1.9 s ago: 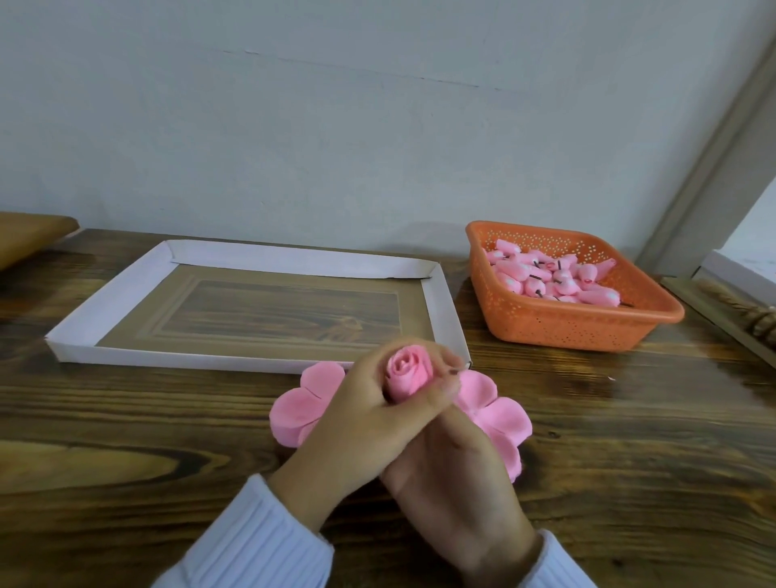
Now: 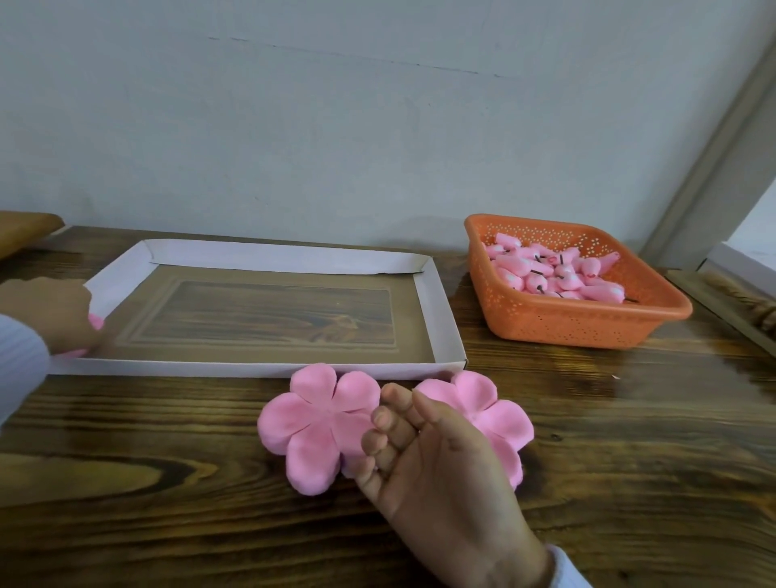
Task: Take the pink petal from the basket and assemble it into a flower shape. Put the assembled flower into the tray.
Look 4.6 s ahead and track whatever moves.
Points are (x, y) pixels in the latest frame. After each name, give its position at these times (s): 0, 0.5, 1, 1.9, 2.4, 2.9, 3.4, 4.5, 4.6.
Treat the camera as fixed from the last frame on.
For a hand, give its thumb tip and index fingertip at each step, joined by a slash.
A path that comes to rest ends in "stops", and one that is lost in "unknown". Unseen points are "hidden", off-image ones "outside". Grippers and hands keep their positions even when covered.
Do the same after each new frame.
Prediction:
pink flower bud with stem: hidden hidden hidden hidden hidden hidden (517, 251) (468, 366) (467, 365)
pink five-lobed petal layer: (324, 418) (324, 418) (324, 418) (324, 418) (324, 418) (324, 418) (324, 418) (353, 394) (354, 394)
right hand: (401, 399)/(374, 391) (402, 400)/(378, 393) (400, 398)/(378, 391) (573, 287)/(582, 274) (568, 295)/(584, 281) (562, 287)/(579, 287) (504, 229)/(494, 247) (429, 375)/(436, 375) (432, 383)/(432, 373)

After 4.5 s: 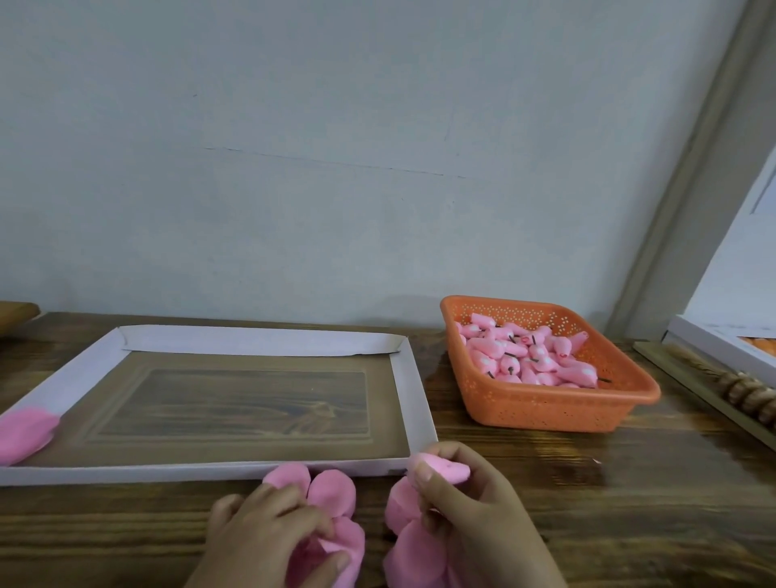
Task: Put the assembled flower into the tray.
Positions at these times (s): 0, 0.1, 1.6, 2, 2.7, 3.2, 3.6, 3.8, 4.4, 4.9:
pink flower bud with stem: (441, 469) (440, 470) (447, 466) (449, 466) (451, 464) (460, 463) (455, 458) (471, 444) hidden hidden
pink five-lobed petal layer: (323, 510) (323, 511) (316, 528) (318, 529) (295, 470) (387, 479) (386, 470) (379, 466) (396, 482) (416, 484)
left hand: (344, 566)/(335, 561) (342, 554)/(336, 563) (322, 541)/(302, 568) (315, 540)/(320, 561) (280, 439)/(281, 462) (366, 465)/(354, 480) (380, 446)/(395, 454) (387, 460)/(397, 436) (403, 462)/(359, 404) (418, 472)/(417, 463)
right hand: (402, 482)/(410, 480) (404, 493)/(406, 478) (424, 475)/(418, 466) (428, 474)/(417, 463) (429, 470)/(417, 457) (455, 468)/(422, 452) (429, 467)/(425, 447) (458, 443)/(444, 443) (407, 484)/(391, 453) (408, 482)/(375, 470)

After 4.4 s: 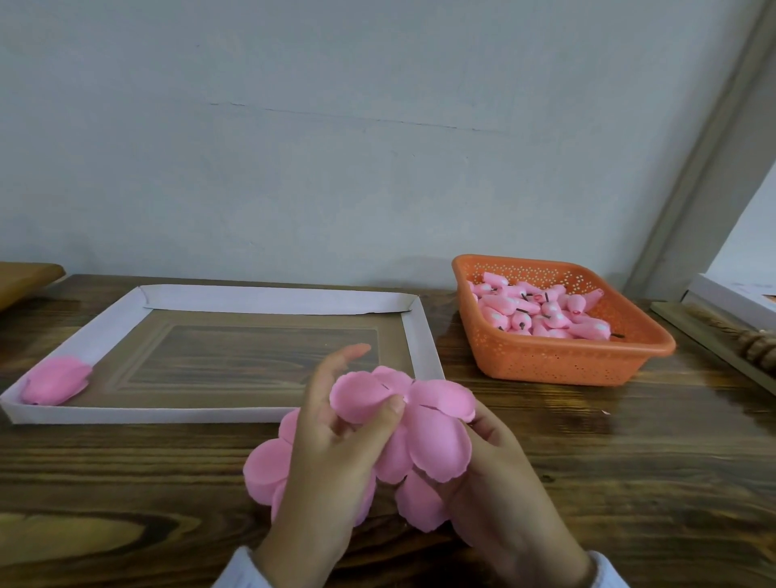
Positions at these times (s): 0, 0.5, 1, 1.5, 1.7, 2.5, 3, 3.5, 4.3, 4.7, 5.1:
pink five-lobed petal layer: (406, 417) (425, 419) (408, 428) (381, 409) (371, 404) (421, 471) (421, 469) (439, 461) (426, 461) (422, 459) (421, 448)
left hand: (412, 396)/(370, 345) (427, 407)/(426, 397) (414, 408)/(428, 381) (405, 394)/(391, 366) (393, 381)/(390, 381) (454, 434)/(468, 406) (463, 489)/(470, 402) (461, 536)/(477, 418) (464, 490)/(477, 409) (447, 507)/(432, 381) (462, 512)/(412, 352)
right hand: (416, 416)/(401, 392) (418, 416)/(386, 407) (393, 434)/(363, 415) (385, 446)/(376, 444) (447, 410)/(442, 405) (418, 442)/(410, 446) (420, 445)/(416, 451) (433, 426)/(453, 435) (423, 428)/(427, 443) (437, 435)/(423, 414) (429, 448)/(426, 415)

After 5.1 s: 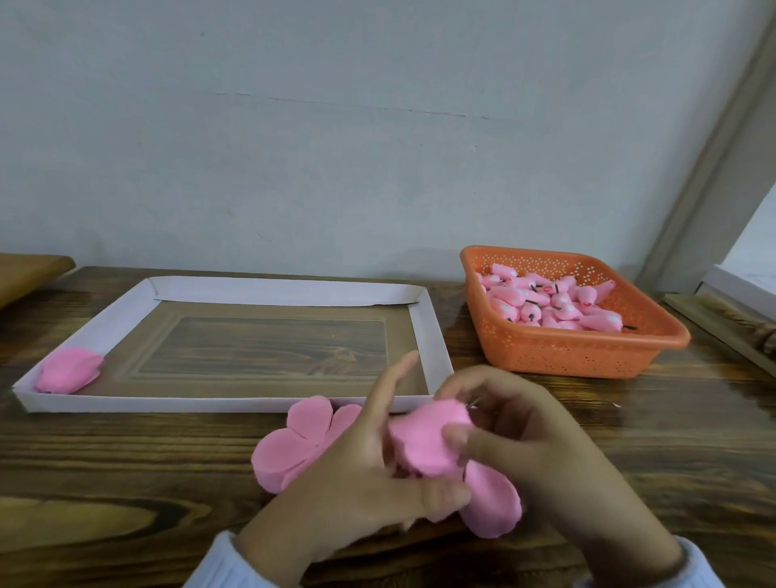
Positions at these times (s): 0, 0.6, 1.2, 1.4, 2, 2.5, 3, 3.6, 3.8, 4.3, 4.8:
pink flower bud with stem: hidden (378, 425) (393, 400) (408, 400) (424, 422) (418, 425) hidden hidden hidden hidden (397, 415)
pink five-lobed petal layer: (430, 438) (383, 431) (392, 412) (406, 415) (428, 431) (421, 440) (424, 454) (427, 465) (424, 460) (418, 454) (402, 429)
left hand: (472, 503)/(421, 342) (459, 448)/(452, 427) (447, 440)/(441, 394) (446, 426)/(447, 392) (439, 466)/(465, 442) (461, 495)/(475, 461) (475, 500)/(489, 437) (441, 425)/(479, 459) (440, 413)/(474, 458) (432, 393)/(479, 460) (443, 453)/(445, 429)
right hand: (438, 437)/(435, 405) (393, 427)/(356, 411) (415, 423)/(408, 392) (414, 427)/(428, 385) (448, 444)/(432, 434) (459, 418)/(453, 379) (420, 452)/(395, 445) (454, 457)/(447, 480) (460, 451)/(450, 473) (437, 443)/(430, 454) (417, 428)/(384, 408)

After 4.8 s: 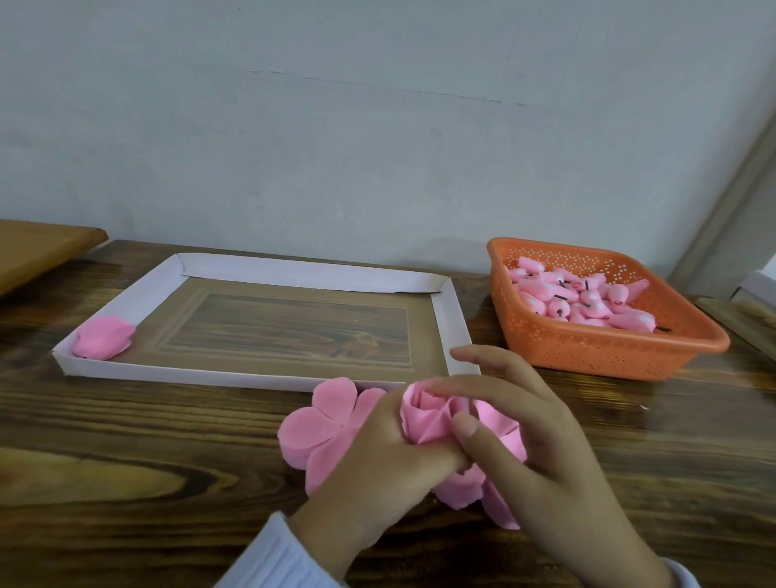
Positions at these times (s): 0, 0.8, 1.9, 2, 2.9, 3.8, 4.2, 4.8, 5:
pink flower bud with stem: (429, 400) (442, 404) (447, 410) (444, 408) (410, 392) (358, 380) (371, 386) (376, 389) (377, 390)
pink five-lobed petal layer: (434, 413) (441, 416) (450, 428) (443, 431) (413, 399) (361, 386) (371, 391) (376, 394) (377, 395)
left hand: (475, 440)/(475, 417) (470, 453)/(488, 399) (484, 457)/(507, 411) (482, 455)/(494, 415) (476, 409)/(482, 400) (399, 344)/(407, 399) (419, 347)/(411, 417) (417, 364)/(415, 427) (419, 367)/(416, 428)
right hand: (452, 413)/(418, 392) (423, 443)/(424, 430) (469, 404)/(438, 380) (451, 414)/(413, 401) (415, 406)/(387, 425) (487, 410)/(480, 398) (492, 412)/(477, 395) (494, 417)/(476, 401) (484, 408)/(471, 391)

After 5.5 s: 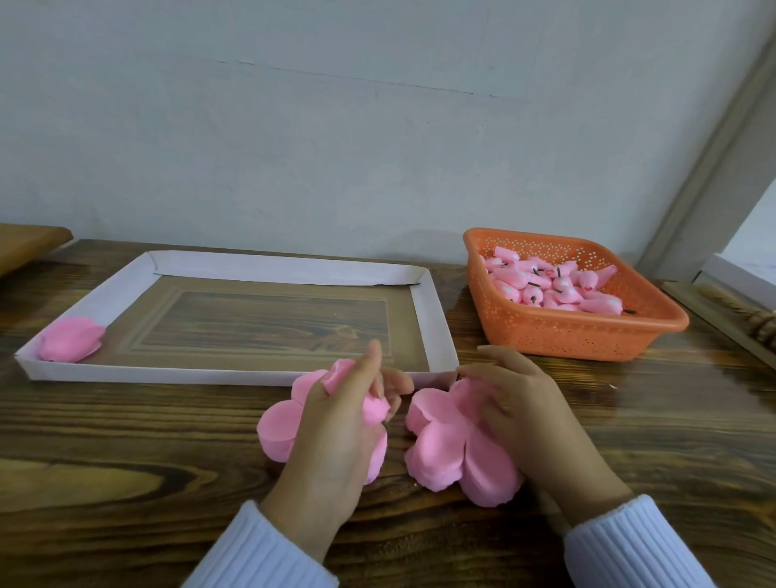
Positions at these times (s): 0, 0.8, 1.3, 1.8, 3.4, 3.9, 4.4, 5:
pink flower bud with stem: (354, 389) (351, 388) (352, 389) (370, 388) hidden hidden hidden hidden
pink five-lobed petal layer: (354, 389) (351, 388) (352, 389) (370, 388) hidden hidden hidden hidden
pink five-lobed petal layer: (463, 434) (474, 406) (465, 401) (424, 409) (412, 409) (414, 404) (435, 451) (442, 399)
left hand: (381, 352)/(376, 402) (370, 349)/(365, 395) (363, 347)/(366, 398) (355, 347)/(392, 330) (461, 529)/(463, 472) (457, 397)/(476, 392) (474, 457)/(465, 321) (451, 439)/(478, 378)
right hand: (479, 398)/(455, 370) (484, 371)/(477, 377) (473, 382)/(469, 392) (434, 393)/(434, 392) (461, 375)/(448, 373) (455, 378)/(448, 380) (428, 416)/(412, 418) (472, 360)/(472, 381)

